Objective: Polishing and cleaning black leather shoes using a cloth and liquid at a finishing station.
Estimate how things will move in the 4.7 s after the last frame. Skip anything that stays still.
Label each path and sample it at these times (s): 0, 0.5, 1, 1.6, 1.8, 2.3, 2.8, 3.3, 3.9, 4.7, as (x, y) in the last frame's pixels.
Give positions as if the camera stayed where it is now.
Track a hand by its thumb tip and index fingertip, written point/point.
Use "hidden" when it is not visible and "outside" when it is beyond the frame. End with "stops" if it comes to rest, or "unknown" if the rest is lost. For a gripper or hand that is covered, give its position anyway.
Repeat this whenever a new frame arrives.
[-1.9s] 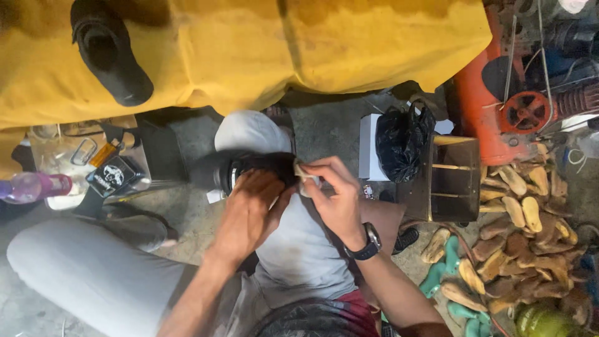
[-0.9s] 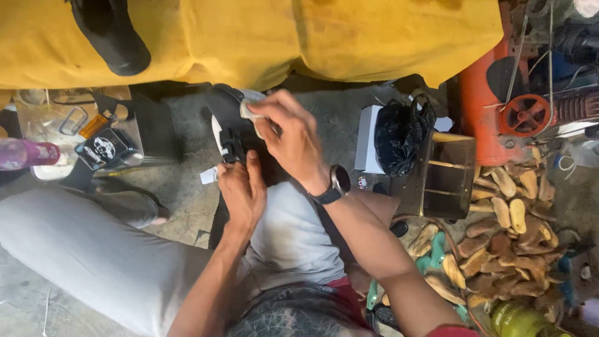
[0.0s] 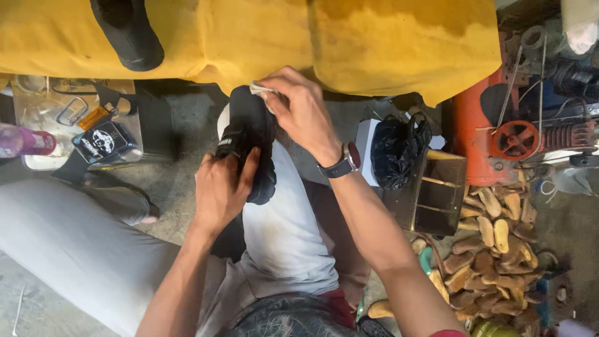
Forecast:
black shoe with white-lettered strap: (249, 140) (264, 130) (252, 131) (248, 131) (254, 126) (260, 133) (255, 151) (264, 148) (260, 153) (266, 149)
small beige polishing cloth: (260, 91) (288, 138) (257, 183) (271, 123) (272, 142) (287, 147) (280, 140) (287, 168) (285, 150) (279, 178)
left hand: (259, 152)/(237, 182) (273, 112)/(260, 131) (258, 146)/(233, 166) (259, 160)/(247, 166) (269, 172)/(255, 170) (273, 178)/(261, 177) (248, 190)/(253, 190) (264, 182)/(245, 185) (261, 183)/(246, 186) (268, 180)/(247, 182)
right hand: (264, 93)/(256, 86) (290, 140)/(284, 133) (268, 188)/(257, 182) (269, 128)/(268, 114) (276, 148)/(269, 140) (291, 147)/(286, 139) (282, 144)/(276, 134) (283, 171)/(281, 160) (284, 148)/(283, 141) (270, 179)/(267, 165)

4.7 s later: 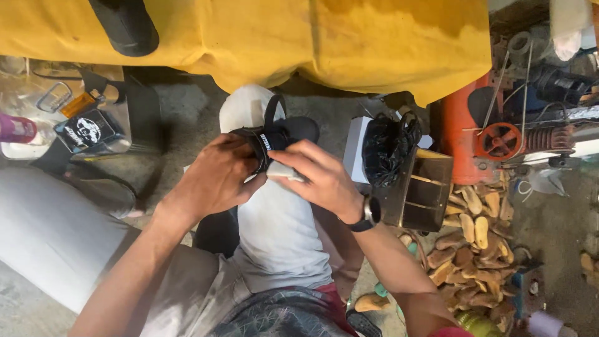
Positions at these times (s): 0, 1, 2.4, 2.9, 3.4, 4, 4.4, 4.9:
black shoe with white-lettered strap: (267, 142) (249, 156) (117, 98) (216, 161) (197, 166) (189, 162) (197, 153) (208, 133)
small beige polishing cloth: (283, 171) (264, 136) (191, 138) (231, 173) (238, 180) (209, 169) (213, 158) (226, 145)
left hand: (269, 174)/(247, 176) (237, 155)/(253, 149) (75, 151)/(119, 112) (183, 180)/(212, 155) (191, 201)/(221, 213) (183, 190)/(216, 219) (173, 168)/(213, 172) (162, 160)/(196, 142)
right hand: (273, 172)/(271, 159) (249, 132)/(246, 126) (189, 146)/(208, 141) (233, 177)/(232, 173) (242, 179)/(234, 177) (216, 170)/(208, 167) (222, 161)/(214, 156) (236, 151)/(224, 146)

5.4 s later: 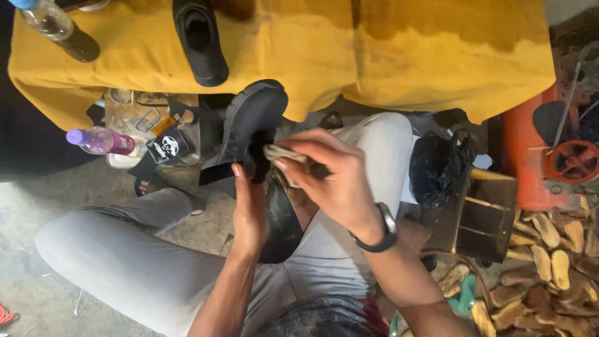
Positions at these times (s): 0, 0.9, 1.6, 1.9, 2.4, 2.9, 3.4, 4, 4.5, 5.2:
black shoe with white-lettered strap: (247, 131) (210, 154) (234, 163) (239, 161) (232, 162) (230, 174) (232, 166) (239, 144) (227, 149) (196, 141)
small beige polishing cloth: (281, 155) (292, 164) (251, 190) (252, 189) (277, 173) (274, 175) (237, 188) (273, 148) (268, 172) (272, 161)
left hand: (248, 148)/(268, 134) (276, 192)/(240, 163) (260, 192)/(245, 217) (264, 191)/(253, 213) (249, 198)/(238, 221) (259, 201)/(252, 218) (261, 198)/(255, 208) (161, 170)/(235, 152) (137, 180)/(217, 147) (102, 226)/(190, 162)
right hand: (277, 159)/(277, 147) (289, 168)/(285, 164) (257, 192)/(245, 188) (255, 188)/(245, 188) (277, 176)/(269, 170) (273, 180)/(266, 171) (241, 192)/(229, 186) (269, 150)/(265, 142) (271, 180)/(259, 172) (274, 161)/(265, 154)

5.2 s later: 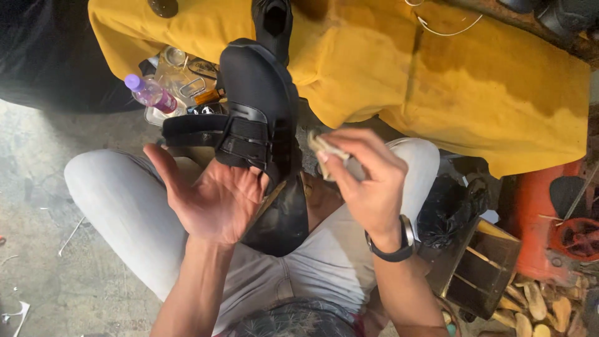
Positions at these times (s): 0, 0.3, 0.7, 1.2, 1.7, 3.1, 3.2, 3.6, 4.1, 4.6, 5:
black shoe with white-lettered strap: (257, 112) (250, 107) (253, 105) (262, 112) (290, 124) (302, 136) (300, 136) (298, 131) (299, 131) (275, 132) (289, 155)
small beige polishing cloth: (325, 150) (301, 163) (315, 184) (324, 173) (331, 163) (338, 155) (337, 154) (341, 161) (341, 165) (337, 148) (328, 143)
left hand: (152, 166)/(247, 131) (147, 153)/(244, 123) (159, 156)/(262, 118) (200, 174)/(274, 130) (197, 146)/(295, 126) (223, 163)/(311, 154) (216, 159)/(308, 146) (211, 153)/(305, 145) (221, 157)/(300, 144) (271, 138)/(266, 152) (295, 164)/(275, 167)
right hand: (326, 150)/(322, 141) (294, 165)/(294, 156) (279, 170)/(283, 161) (284, 155)/(286, 160) (301, 158)/(300, 158) (302, 146)/(301, 148) (305, 144)/(303, 146) (312, 154)/(310, 152) (314, 156)/(313, 155) (311, 143)/(319, 137) (311, 130)/(310, 127)

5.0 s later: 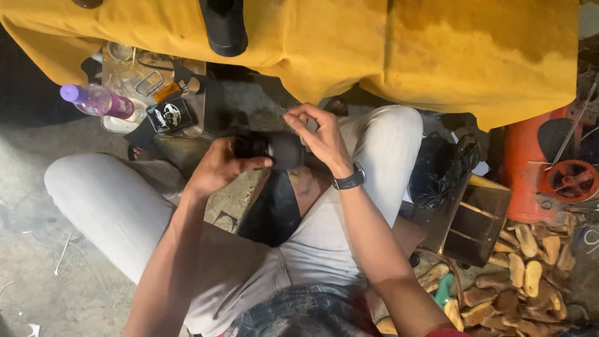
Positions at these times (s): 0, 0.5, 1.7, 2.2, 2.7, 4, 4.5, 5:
black shoe with white-lettered strap: (267, 152) (286, 166) (263, 133) (262, 125) (254, 124) (250, 132) (305, 10) outside
small beige polishing cloth: (308, 131) (295, 137) (289, 153) (292, 143) (295, 133) (282, 151) (323, 122) (312, 126)
left hand: (275, 161)/(253, 168) (275, 151)/(275, 169) (257, 149)/(263, 146) (247, 129)/(258, 139) (268, 127)/(259, 132) (267, 182)/(251, 162) (312, 51)/(295, 59) (286, 16)/(271, 1)
right hand: (287, 119)/(285, 115) (269, 143)/(266, 137) (265, 141)/(264, 140) (263, 144)/(263, 143) (272, 126)/(282, 138) (256, 164)/(269, 156) (339, 96)/(317, 98) (315, 103)/(310, 111)

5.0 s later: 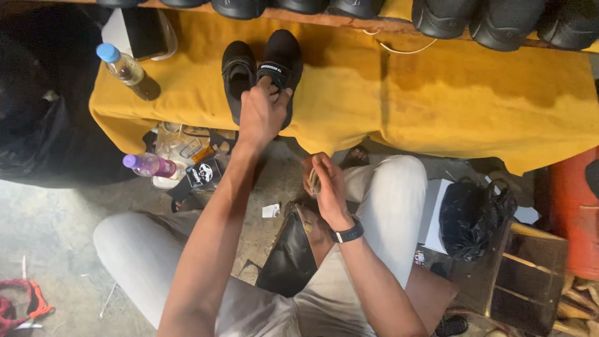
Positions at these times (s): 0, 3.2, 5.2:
black shoe with white-lettered strap: (279, 75) (277, 84) (241, 81)
right hand: (315, 160)/(311, 167) (293, 167)/(292, 171) (234, 118)/(234, 105)

